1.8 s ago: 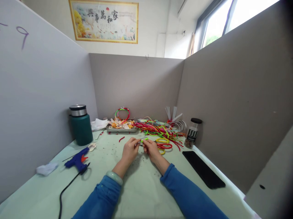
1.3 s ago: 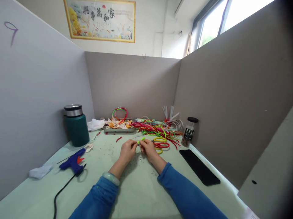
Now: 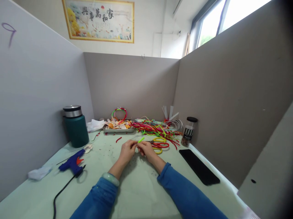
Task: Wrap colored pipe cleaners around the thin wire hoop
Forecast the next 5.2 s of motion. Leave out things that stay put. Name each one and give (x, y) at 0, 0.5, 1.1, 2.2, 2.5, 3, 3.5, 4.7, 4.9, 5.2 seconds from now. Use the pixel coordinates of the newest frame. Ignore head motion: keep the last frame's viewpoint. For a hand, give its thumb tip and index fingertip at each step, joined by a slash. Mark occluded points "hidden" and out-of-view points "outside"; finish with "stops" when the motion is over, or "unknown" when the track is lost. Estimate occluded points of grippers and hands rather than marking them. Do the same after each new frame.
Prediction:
left hand: (136, 144)/(138, 143) (135, 145)/(138, 143) (138, 143)/(139, 143) (138, 145)/(137, 150) (138, 146)/(136, 151) (137, 144)/(137, 145) (137, 145)/(138, 144) (137, 145)/(137, 148) stops
right hand: (137, 144)/(139, 148) (140, 139)/(139, 146) (140, 140)/(141, 146) (139, 142)/(141, 146) (139, 143)/(141, 146) (139, 142)/(141, 146) (140, 141)/(141, 145) (139, 141)/(141, 144) (141, 140)/(142, 144) (142, 139)/(142, 144)

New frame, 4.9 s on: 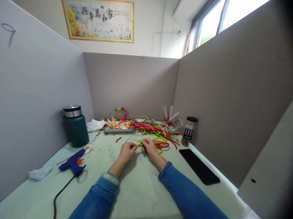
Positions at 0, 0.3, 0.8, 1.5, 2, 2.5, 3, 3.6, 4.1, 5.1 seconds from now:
lime green pipe cleaner: (139, 143) (139, 143) (140, 143) (140, 142) (140, 142) (140, 141) (140, 143) (139, 144) (139, 144) (140, 150)
darker green pipe cleaner: hidden hidden hidden hidden hidden hidden hidden hidden (147, 124) (143, 136)
right hand: (141, 140)/(142, 144) (142, 139)/(142, 144) (142, 139)/(142, 143) (143, 138)/(144, 142) (143, 139)/(144, 142) (143, 138)/(144, 141) (143, 139)/(143, 143) (142, 134)/(141, 133) (146, 114)/(145, 119) (140, 141)/(135, 138)

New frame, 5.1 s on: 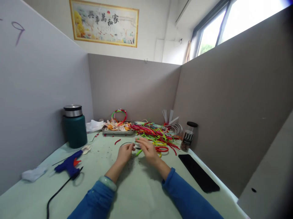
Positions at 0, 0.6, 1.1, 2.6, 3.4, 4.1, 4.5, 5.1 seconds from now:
darker green pipe cleaner: (143, 139) (127, 137) (125, 138) (145, 138) (145, 139) (144, 140) (148, 140) (145, 141)
left hand: (134, 144)/(136, 148) (132, 143)/(130, 144) (130, 141)/(128, 142) (136, 157)/(136, 157) (134, 150)/(135, 152) stops
right hand: (140, 144)/(135, 141) (136, 149)/(136, 148) (138, 149)/(136, 150) (144, 143)/(145, 145) (141, 147)/(142, 147) (139, 148)/(140, 150) stops

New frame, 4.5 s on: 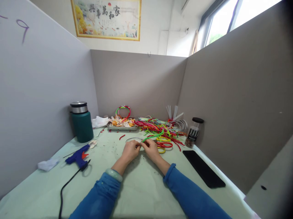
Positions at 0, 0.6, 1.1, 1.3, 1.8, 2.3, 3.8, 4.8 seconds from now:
thin wire hoop: (136, 142) (136, 141) (137, 141) (138, 140) (137, 143) (137, 142) (142, 139) (141, 139)
lime green pipe cleaner: (142, 146) (142, 148) (142, 149) (143, 149) (144, 145) (143, 148) (146, 138) (144, 137)
darker green pipe cleaner: (152, 136) (149, 137) (148, 137) (147, 138) (147, 138) (146, 136) (152, 131) (157, 140)
left hand: (140, 146)/(141, 147) (140, 146)/(141, 147) (141, 147)/(141, 150) (142, 147)/(142, 149) (142, 146)/(142, 147) (141, 147)/(141, 148) (140, 140)/(142, 139) (139, 139)/(140, 140)
right hand: (142, 142)/(144, 146) (142, 142)/(144, 146) (143, 142)/(144, 146) (143, 142)/(143, 146) (145, 140)/(145, 142) (144, 141)/(144, 143) (145, 140)/(146, 140) (142, 141)/(143, 142)

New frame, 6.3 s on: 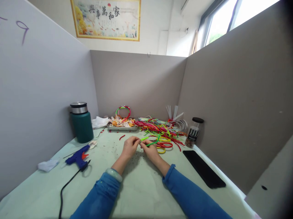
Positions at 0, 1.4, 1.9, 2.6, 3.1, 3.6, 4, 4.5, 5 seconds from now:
darker green pipe cleaner: (155, 142) (153, 144) (153, 145) (152, 141) (151, 154) (149, 151) (151, 147) (154, 146) (147, 131)
right hand: (142, 143)/(141, 147) (142, 143)/(141, 146) (141, 144)/(140, 146) (141, 145)/(140, 145) (142, 141)/(142, 144) (142, 141)/(144, 145) (143, 141)/(143, 145) (143, 142)/(142, 139) (143, 143)/(141, 141)

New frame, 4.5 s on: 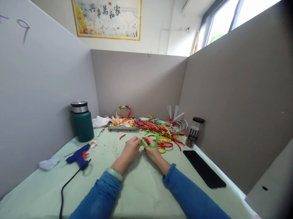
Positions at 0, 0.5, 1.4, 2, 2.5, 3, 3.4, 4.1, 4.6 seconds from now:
darker green pipe cleaner: (154, 145) (147, 130) (135, 135) (135, 134) (137, 129) (135, 133) (133, 136) (129, 138) (128, 138)
left hand: (141, 143)/(144, 142) (141, 143)/(143, 143) (138, 142)/(137, 147) (138, 141)/(138, 142) (139, 141)/(141, 137) (139, 142)/(143, 138) (140, 141)/(144, 138) (140, 142)/(142, 141) (139, 142)/(140, 143)
right hand: (143, 141)/(142, 139) (143, 142)/(141, 141) (142, 143)/(140, 140) (140, 142)/(140, 146) (141, 141)/(142, 145) stops

